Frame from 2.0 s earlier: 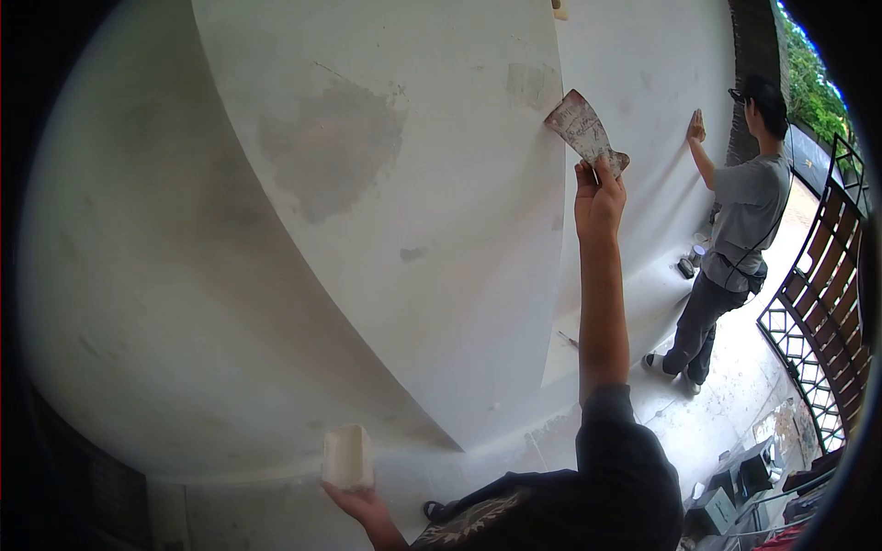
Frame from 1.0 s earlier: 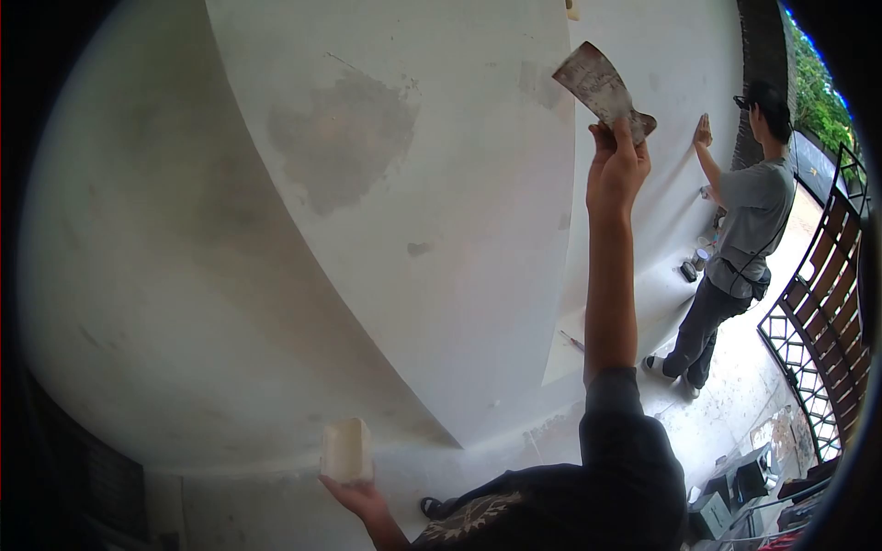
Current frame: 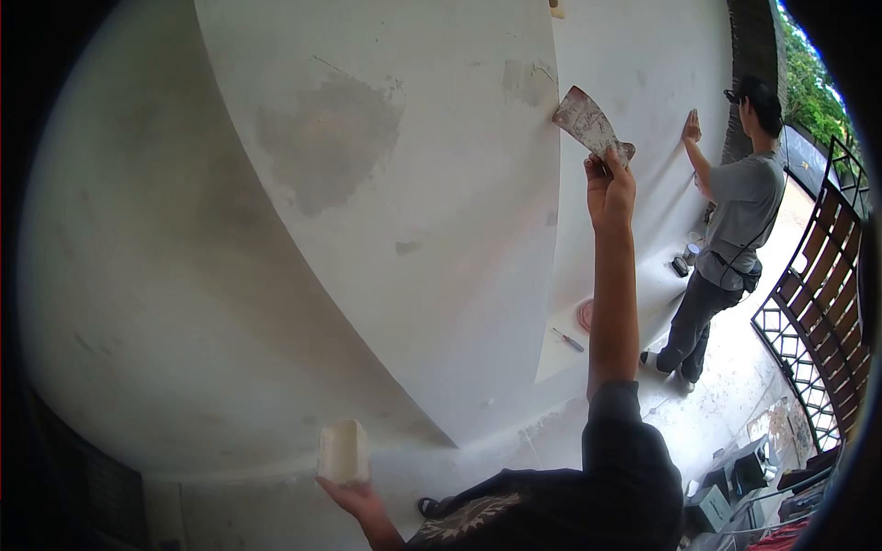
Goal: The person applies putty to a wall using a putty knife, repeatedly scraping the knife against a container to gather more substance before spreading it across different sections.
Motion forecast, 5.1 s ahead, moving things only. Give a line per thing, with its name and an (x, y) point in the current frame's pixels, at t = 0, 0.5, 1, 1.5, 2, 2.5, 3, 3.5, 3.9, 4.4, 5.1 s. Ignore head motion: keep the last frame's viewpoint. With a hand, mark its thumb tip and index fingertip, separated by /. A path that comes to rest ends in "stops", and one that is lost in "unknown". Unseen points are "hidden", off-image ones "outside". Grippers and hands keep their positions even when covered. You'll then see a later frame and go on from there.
metal putty knife: (591, 128) (580, 115) (577, 99) (556, 80) (500, 129) (573, 122) (546, 89) (525, 62) (498, 83) (551, 125) (536, 88)
cream plastic putty container: (343, 453) (338, 447) (345, 441) (341, 441) (329, 449) (333, 438) (341, 431) (334, 432) (321, 405) (327, 389) (326, 389)
left hand: (314, 480)/(323, 461) (310, 475)/(320, 457) (315, 468)/(326, 451) (311, 467)/(322, 450) (299, 477)/(309, 459) (303, 464)/(314, 446) (311, 457)/(322, 441) (306, 457)/(315, 441) (291, 428)/(304, 416) (297, 410)/(310, 398) (296, 411)/(308, 400)
right hand: (613, 149)/(607, 145) (604, 133)/(596, 132) (601, 116)/(595, 116) (582, 95)/(574, 97) (508, 171)/(495, 147) (595, 144)/(587, 140) (568, 108)/(558, 108) (542, 87)/(536, 77) (508, 116)/(497, 94) (572, 145)/(566, 142) (558, 100)/(554, 100)

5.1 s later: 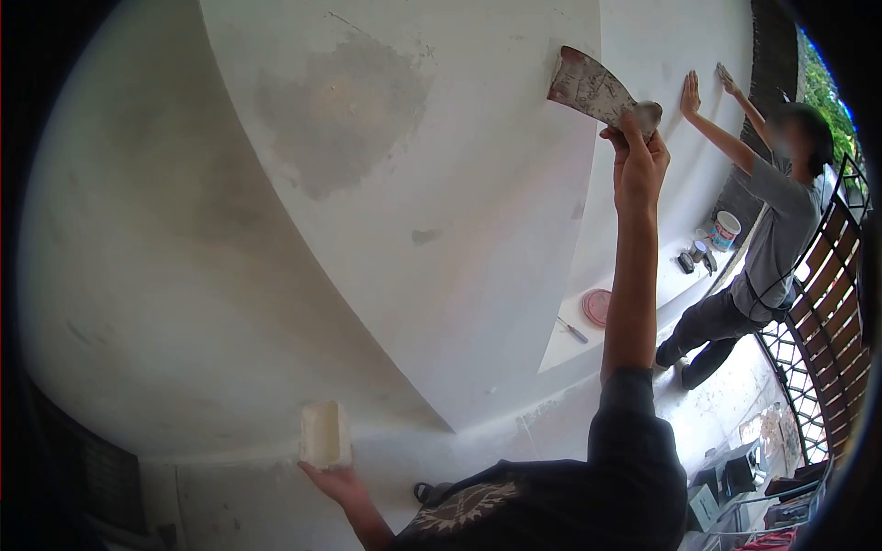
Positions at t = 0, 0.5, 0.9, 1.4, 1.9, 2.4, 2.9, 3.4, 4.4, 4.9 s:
metal putty knife: (599, 91) (540, 110) (626, 134) (623, 114) (602, 90) (605, 57) (625, 20) outside outside outside
cream plastic putty container: (325, 434) (326, 438) (324, 433) (321, 442) (325, 437) (319, 449) (315, 455) (322, 446) (328, 459) (326, 462)
left hand: (296, 464)/(306, 444) (297, 467)/(307, 447) (294, 463)/(305, 443) (294, 473)/(302, 452) (298, 467)/(307, 448) (293, 481)/(300, 462) (290, 487)/(297, 467) (297, 477)/(305, 459) (306, 494)/(312, 470) (306, 495)/(310, 472)
right hand: (629, 114)/(621, 111) (545, 159)/(535, 129) (651, 166)/(643, 157) (647, 141)/(640, 134) (632, 115)/(624, 110) (635, 95)/(622, 85) (647, 61)/(641, 51) outside outside outside

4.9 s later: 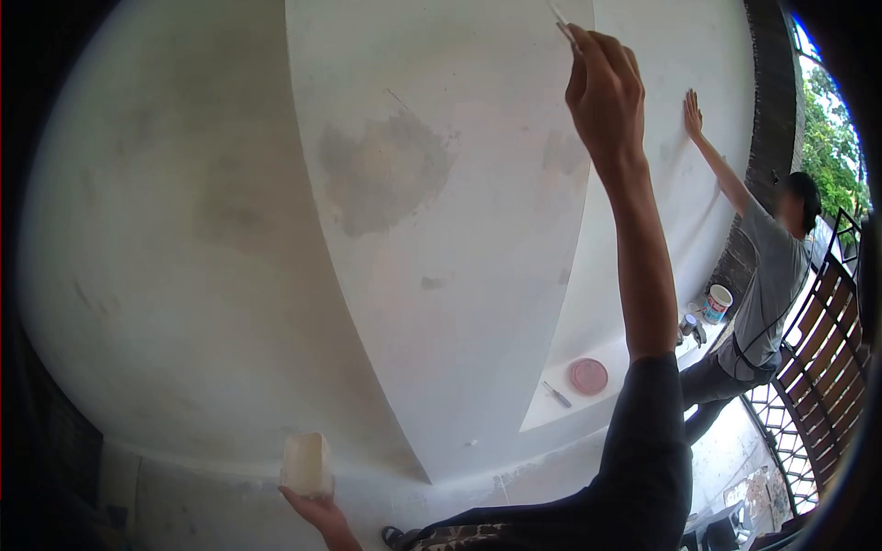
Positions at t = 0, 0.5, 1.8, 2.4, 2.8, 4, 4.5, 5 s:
metal putty knife: (565, 28) (527, 49) (610, 4) (671, 35) (624, 41) (622, 47) (545, 56) (375, 344)
cream plastic putty container: (306, 464) (298, 456) (295, 462) (289, 484) (285, 475) (283, 487) (287, 475) (285, 468)
left hand: (278, 490)/(287, 473) (267, 482)/(279, 466) (259, 498)/(271, 475) (253, 516)/(267, 492) (255, 507)/(266, 486) (258, 514)/(267, 497) (258, 500)/(269, 483) (255, 492)/(268, 472)
right hand: (580, 48)/(571, 29) (564, 44)/(561, 58) (608, 31)/(600, 13) (696, 52)/(688, 53) (648, 55)/(642, 57) (650, 62)/(643, 61) (577, 76)/(576, 73) (409, 359)/(402, 354)

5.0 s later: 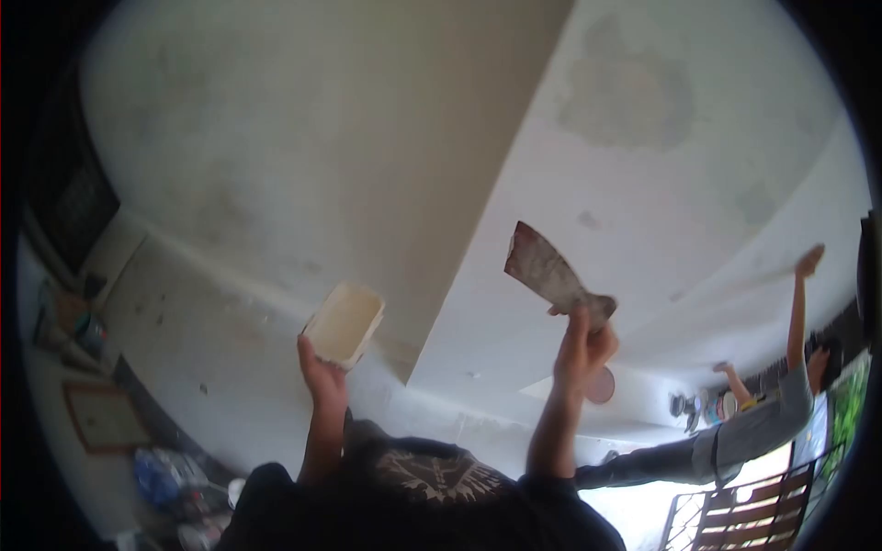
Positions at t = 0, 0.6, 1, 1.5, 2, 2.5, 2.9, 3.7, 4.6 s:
metal putty knife: (551, 273) (393, 347) (359, 313) (313, 302) (271, 308) (248, 300) (253, 300) (252, 305) (208, 311)
cream plastic putty container: (343, 325) (335, 336) (302, 343) (271, 309) (254, 309) (259, 306) (253, 297) (251, 301) (219, 310)
left hand: (299, 337)/(319, 321) (300, 356)/(310, 341) (269, 361)/(278, 348) (246, 312)/(261, 305) (229, 307)/(246, 302) (231, 302)/(250, 299) (226, 294)/(246, 292) (223, 301)/(242, 297) (196, 312)/(212, 305)
right hand: (575, 305)/(569, 297) (426, 361)/(406, 350) (374, 302)/(379, 316) (321, 286)/(332, 298) (279, 293)/(290, 302) (259, 313)/(258, 312) (262, 317)/(263, 308) (254, 329)/(268, 338) (212, 334)/(221, 338)

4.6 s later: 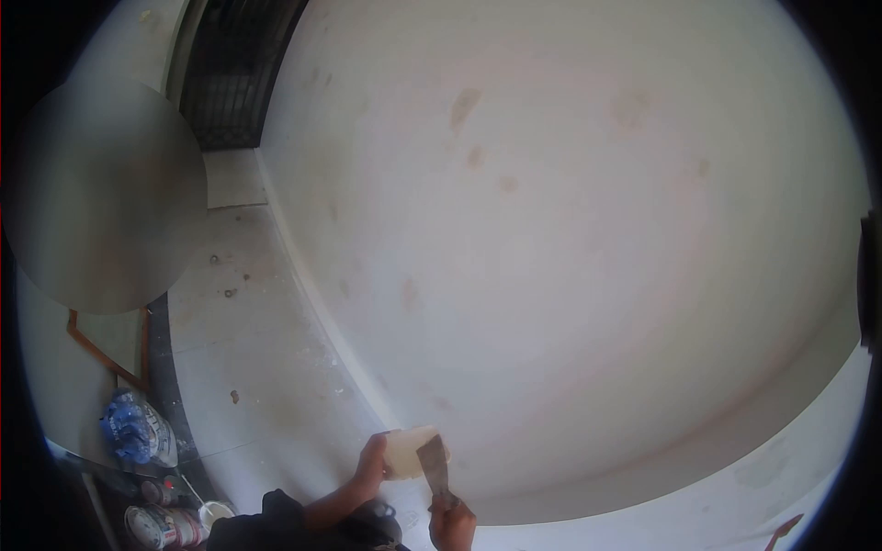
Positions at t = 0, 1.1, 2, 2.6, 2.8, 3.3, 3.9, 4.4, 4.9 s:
metal putty knife: (436, 471) (244, 264) (221, 225) (223, 198) (227, 201) (229, 209) (211, 196) (252, 180) (259, 163)
cream plastic putty container: (412, 452) (195, 285) (207, 229) (208, 208) (213, 210) (221, 205) (213, 186) (252, 179) (260, 175)
left hand: (383, 438)/(397, 436) (164, 285)/(176, 283) (196, 217)/(207, 224) (196, 194)/(208, 203) (200, 196)/(212, 205) (208, 191)/(223, 199) (213, 166)/(225, 178) (253, 162)/(262, 177) (259, 158)/(269, 172)
right hand: (440, 500)/(440, 502) (261, 240)/(266, 258) (234, 208)/(235, 228) (237, 187)/(230, 202) (240, 194)/(233, 207) (239, 202)/(234, 215) (211, 196)/(201, 212) (253, 178)/(242, 187) (257, 162)/(250, 174)

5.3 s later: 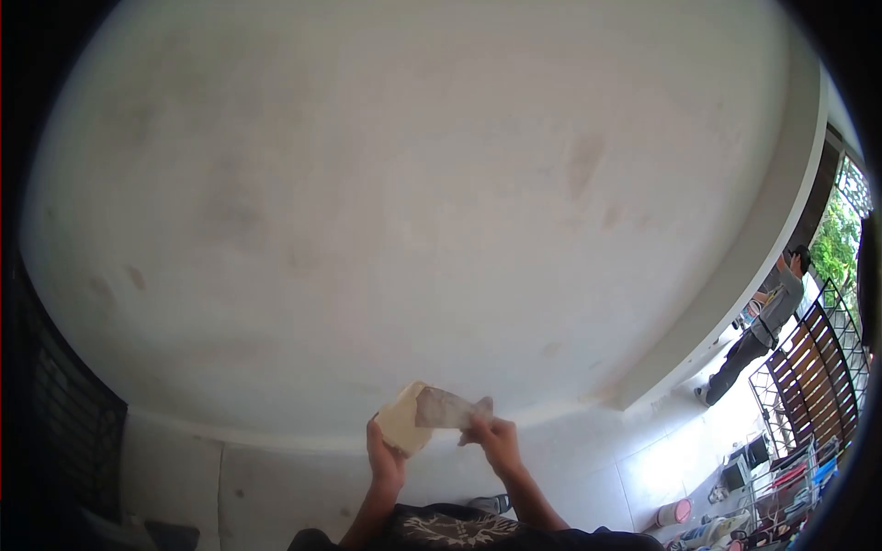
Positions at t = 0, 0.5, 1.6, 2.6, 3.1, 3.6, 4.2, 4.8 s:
metal putty knife: (449, 410) (441, 401) (554, 120) (499, 39) (493, 51) (487, 62) (478, 81) (486, 64)
cream plastic putty container: (407, 419) (403, 398) (386, 399) (351, 413) (360, 407) (353, 412) (351, 417) (341, 429)
left hand: (370, 423)/(386, 410) (367, 406)/(381, 394) (350, 409)/(364, 397) (315, 430)/(328, 415) (324, 423)/(338, 409) (320, 430)/(332, 414) (319, 435)/(331, 420) (310, 447)/(322, 431)
right hand: (475, 416)/(463, 430) (462, 390)/(458, 404) (571, 139)/(560, 145) (498, 63)/(489, 48) (495, 72)/(487, 56) (485, 83)/(477, 68) (477, 100)/(467, 86) (487, 79)/(479, 62)

